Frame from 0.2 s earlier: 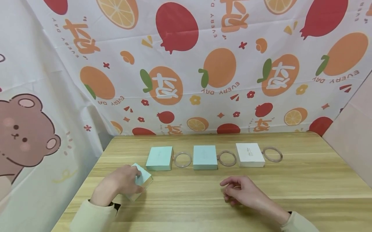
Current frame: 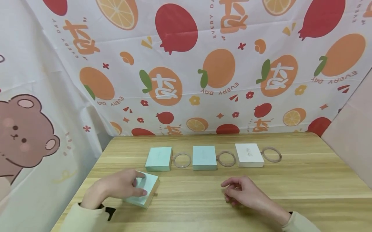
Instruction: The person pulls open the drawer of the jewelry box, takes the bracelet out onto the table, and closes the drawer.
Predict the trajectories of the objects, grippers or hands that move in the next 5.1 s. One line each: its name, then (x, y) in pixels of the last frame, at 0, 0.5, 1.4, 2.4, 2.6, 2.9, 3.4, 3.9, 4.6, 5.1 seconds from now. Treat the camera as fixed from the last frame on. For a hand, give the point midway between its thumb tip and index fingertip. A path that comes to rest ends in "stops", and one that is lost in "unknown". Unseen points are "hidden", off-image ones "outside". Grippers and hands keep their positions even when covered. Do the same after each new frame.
mint green jewelry box with drawer: (143, 189) (144, 190) (169, 191) (177, 191) (176, 191) (175, 190) (179, 187) stops
left hand: (135, 187) (135, 192) (161, 194) (170, 197) (169, 197) (169, 196) (174, 193) stops
right hand: (213, 190) (215, 189) (214, 189) (183, 191) (178, 192) (177, 191) (182, 188) (183, 189) (186, 188) (187, 188)

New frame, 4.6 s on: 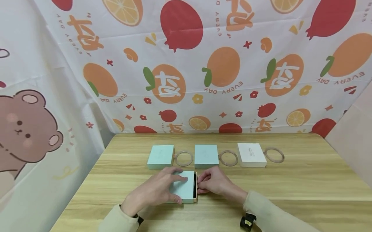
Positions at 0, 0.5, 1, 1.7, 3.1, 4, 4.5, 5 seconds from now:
right hand: (187, 186) (189, 186) (191, 187) (195, 186) (198, 188) (203, 187) stops

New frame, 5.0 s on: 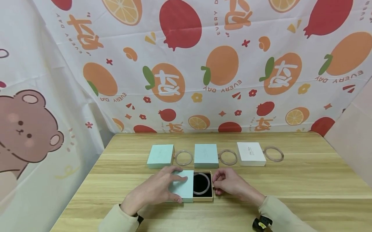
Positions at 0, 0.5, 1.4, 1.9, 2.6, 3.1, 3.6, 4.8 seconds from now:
translucent gray bangle bracelet: (201, 184) (201, 184) (201, 184) (203, 180) (203, 182) (205, 180) (210, 179) (230, 180)
right hand: (204, 185) (206, 186) (207, 182) (201, 177) (200, 177) (201, 173) (207, 174) (226, 176)

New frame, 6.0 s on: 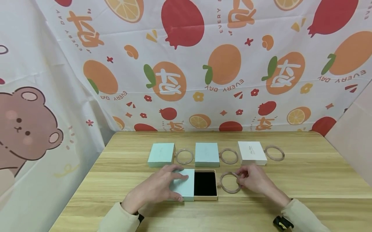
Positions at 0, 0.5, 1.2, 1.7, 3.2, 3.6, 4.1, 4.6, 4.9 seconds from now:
right hand: (228, 181) (228, 181) (212, 181) (208, 184) (206, 184) (205, 183) (201, 184) (196, 184) (195, 184)

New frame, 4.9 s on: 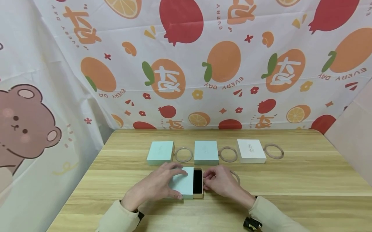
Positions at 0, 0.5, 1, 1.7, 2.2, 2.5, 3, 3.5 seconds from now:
mint green jewelry box with drawer: (181, 182) (181, 183) (181, 183) (181, 182) (181, 182) (181, 182) (186, 182) (198, 182)
left hand: (175, 187) (175, 187) (175, 188) (175, 188) (175, 187) (175, 187) (179, 188) (192, 187)
right hand: (194, 182) (194, 182) (191, 182) (186, 182) (185, 182) (185, 182) (209, 172) (231, 170)

